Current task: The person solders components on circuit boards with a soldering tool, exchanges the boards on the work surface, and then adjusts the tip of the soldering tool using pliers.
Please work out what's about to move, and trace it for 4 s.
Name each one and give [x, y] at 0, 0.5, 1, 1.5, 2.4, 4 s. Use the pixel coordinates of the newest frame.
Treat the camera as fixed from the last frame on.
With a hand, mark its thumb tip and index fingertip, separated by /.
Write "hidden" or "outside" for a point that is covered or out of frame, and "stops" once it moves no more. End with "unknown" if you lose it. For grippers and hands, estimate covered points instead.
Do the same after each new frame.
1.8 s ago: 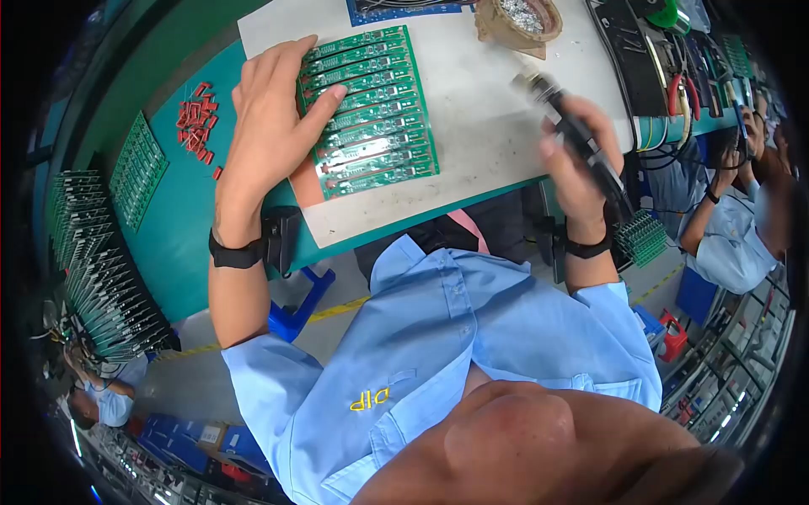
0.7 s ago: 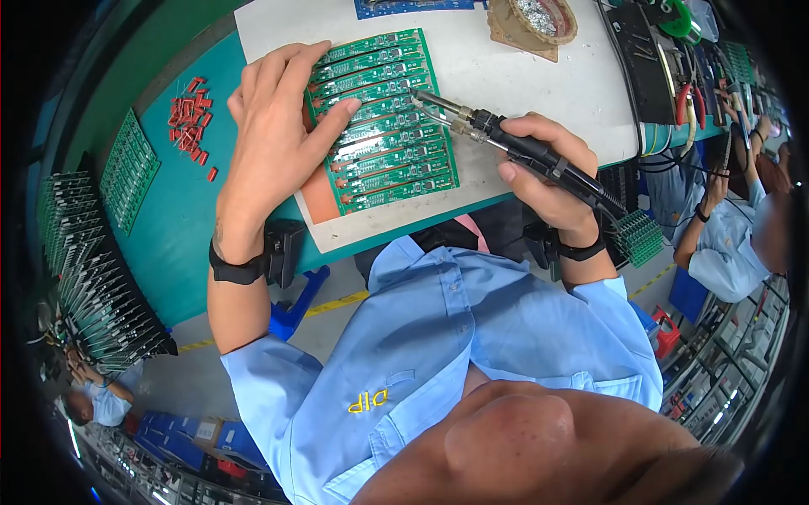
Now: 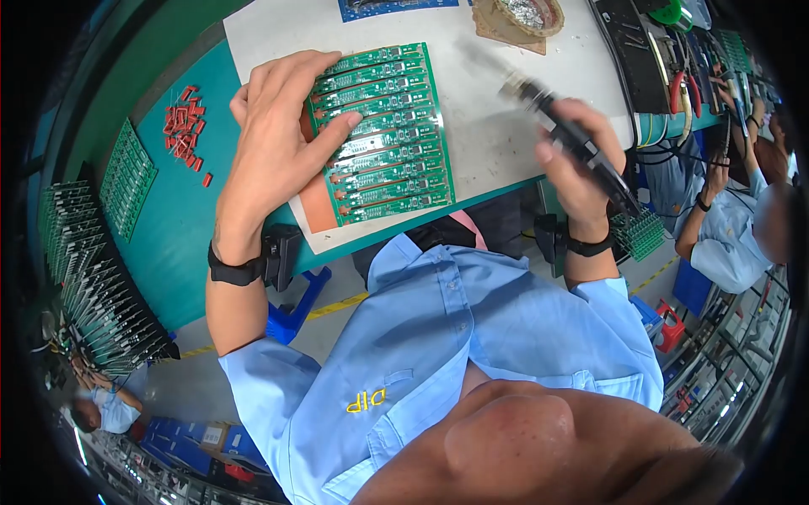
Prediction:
black soldering iron with solder feeder: [565, 130] [516, 137] [518, 135] [522, 136] [519, 136] [539, 145]
green circuit board panel: [380, 133] [380, 133] [380, 134] [380, 135] [381, 135] [388, 147]
right hand: [539, 139]/[557, 99] [506, 162]/[506, 121] [507, 161]/[506, 118] [511, 160]/[514, 116] [505, 162]/[506, 118] [522, 173]/[530, 127]

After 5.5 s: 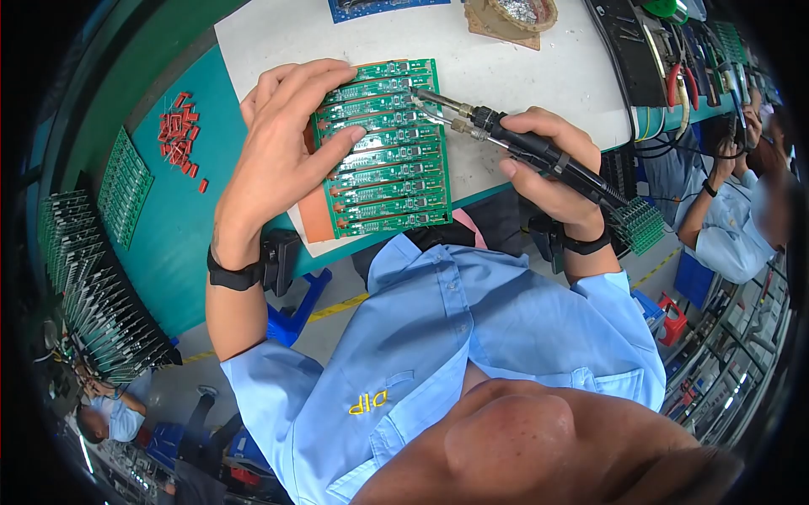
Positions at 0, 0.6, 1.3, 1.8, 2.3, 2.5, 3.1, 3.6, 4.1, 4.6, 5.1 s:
black soldering iron with solder feeder: [516, 141] [521, 124] [519, 123] [579, 81] [577, 75] [573, 77] [566, 80] [567, 81] [584, 88] [556, 29] [553, 35]
green circuit board panel: hidden [383, 148] [383, 148] [384, 147] [388, 132] [385, 131] [221, 120] [118, 137] [120, 173] [121, 178] [126, 187]
right hand: [505, 166]/[506, 123] [505, 149]/[508, 105] [501, 147]/[504, 104] [546, 102]/[567, 67] [556, 93]/[577, 63] [550, 89]/[571, 59] [547, 96]/[569, 65] [546, 100]/[569, 68] [571, 90]/[594, 73] [599, 70]/[572, 38] [604, 185]/[587, 164]

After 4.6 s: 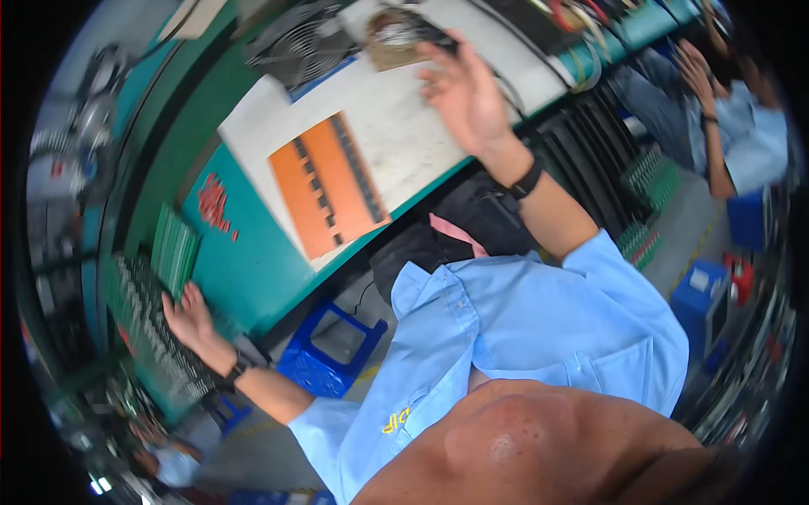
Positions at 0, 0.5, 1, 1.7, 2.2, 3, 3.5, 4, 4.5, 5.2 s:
green circuit board panel: hidden [662, 244] [644, 255] [576, 234] [401, 323] [252, 338] [220, 344] [207, 369] [232, 344] [223, 351]
orange backing plate with metal underside: [329, 184] [329, 184] [329, 184] [329, 184] [329, 184] [330, 192] [332, 216] [371, 96] [329, 224] [345, 198]
left hand: [162, 295]/[173, 287] [180, 294]/[177, 293] [244, 263]/[232, 258] [332, 278]/[366, 236] [341, 270]/[439, 251] [237, 373]/[246, 275] [224, 360]/[218, 264] [240, 355]/[232, 248] [283, 313]/[293, 230] [284, 303]/[309, 202]
right hand: [470, 48]/[441, 38] [529, 140]/[509, 131] [647, 257]/[649, 267] [599, 194]/[586, 191] [380, 273]/[383, 261] [327, 201]/[299, 178] [360, 256]/[312, 242] [397, 138]/[375, 94] [314, 239]/[304, 176] [331, 208]/[319, 170]

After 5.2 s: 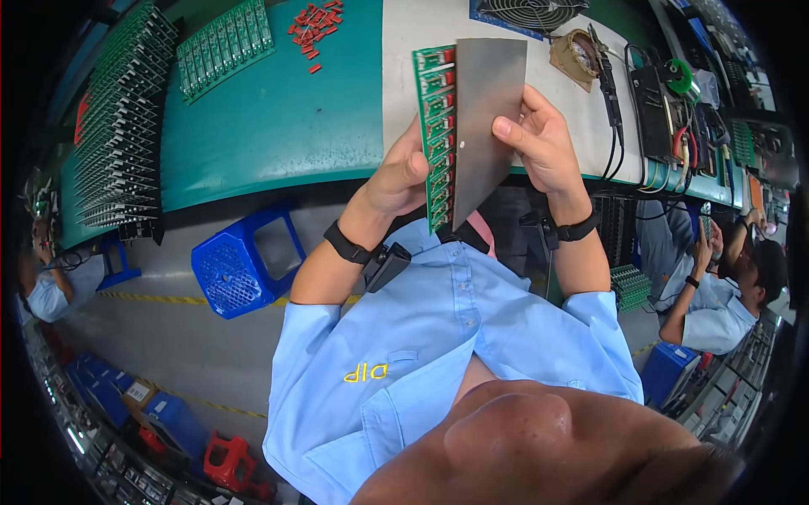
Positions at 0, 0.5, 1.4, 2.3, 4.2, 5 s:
black soldering iron with solder feeder: [608, 86] [608, 86] [608, 86] [608, 86] [590, 158] [622, 145]
green circuit board panel: [440, 136] [461, 120] [513, 119] [514, 89] hidden [495, 88]
orange backing plate with metal underside: [488, 124] [506, 114] [488, 178] [482, 147] stops
left hand: [411, 159]/[463, 99] [454, 148]/[438, 75] [486, 90]/[471, 79] [518, 98]/[525, 51] unknown
right hand: [496, 121]/[487, 85] [523, 112]/[515, 78] [509, 172]/[519, 158] [613, 102]/[596, 85] [578, 165]/[592, 143] [597, 145]/[619, 126]

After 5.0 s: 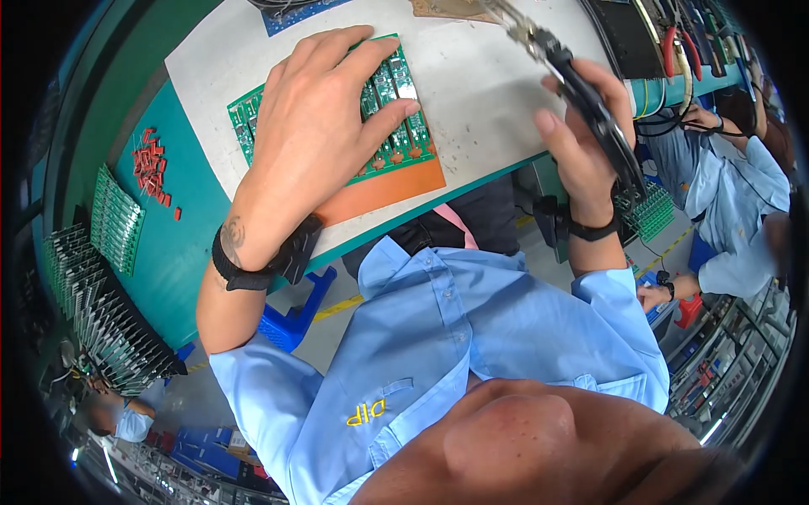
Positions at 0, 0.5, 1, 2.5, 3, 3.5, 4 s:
black soldering iron with solder feeder: [579, 91] [519, 150] [501, 136] [474, 144] [465, 146] [476, 151] [495, 156]
left hand: [401, 103]/[390, 44] [384, 106]/[375, 47] [382, 105]/[372, 47] [361, 109]/[345, 54] unknown
right hand: [532, 117]/[563, 68] [502, 172]/[515, 130] [492, 160]/[501, 118] [480, 164]/[483, 120] [479, 163]/[482, 119] [483, 167]/[490, 120] [506, 174]/[521, 117]

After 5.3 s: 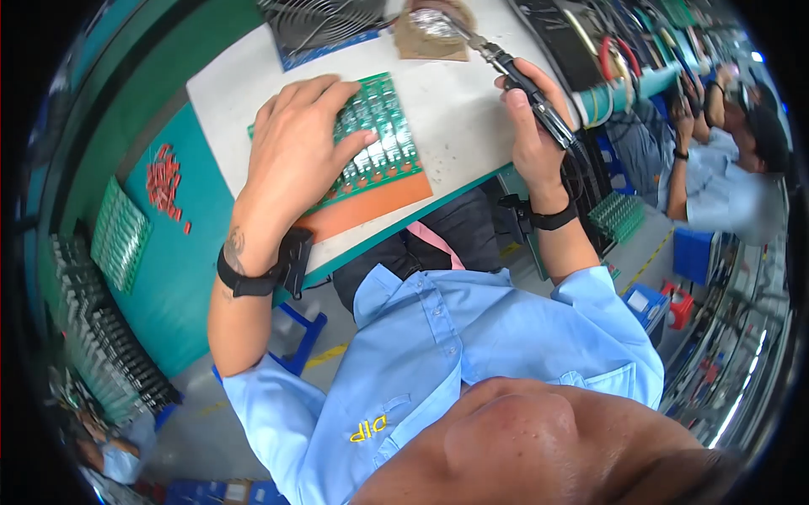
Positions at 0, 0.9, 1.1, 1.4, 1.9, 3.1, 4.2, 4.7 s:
black soldering iron with solder feeder: [525, 88] [529, 174] [507, 181] [541, 173] [489, 165] [449, 147] [433, 149] [433, 149]
left hand: [364, 133]/[351, 89] [512, 170]/[522, 182] [487, 182]/[503, 178] [455, 209]/[437, 170] [352, 141]/[343, 93] [343, 139]/[337, 97] [327, 145]/[317, 102] [328, 144]/[318, 102]
right hand: [508, 97]/[519, 66] [529, 223]/[531, 156] [517, 231]/[514, 167] [551, 213]/[533, 154] [481, 189]/[483, 152] [445, 171]/[437, 134] [430, 173]/[422, 137] [431, 175]/[422, 137]

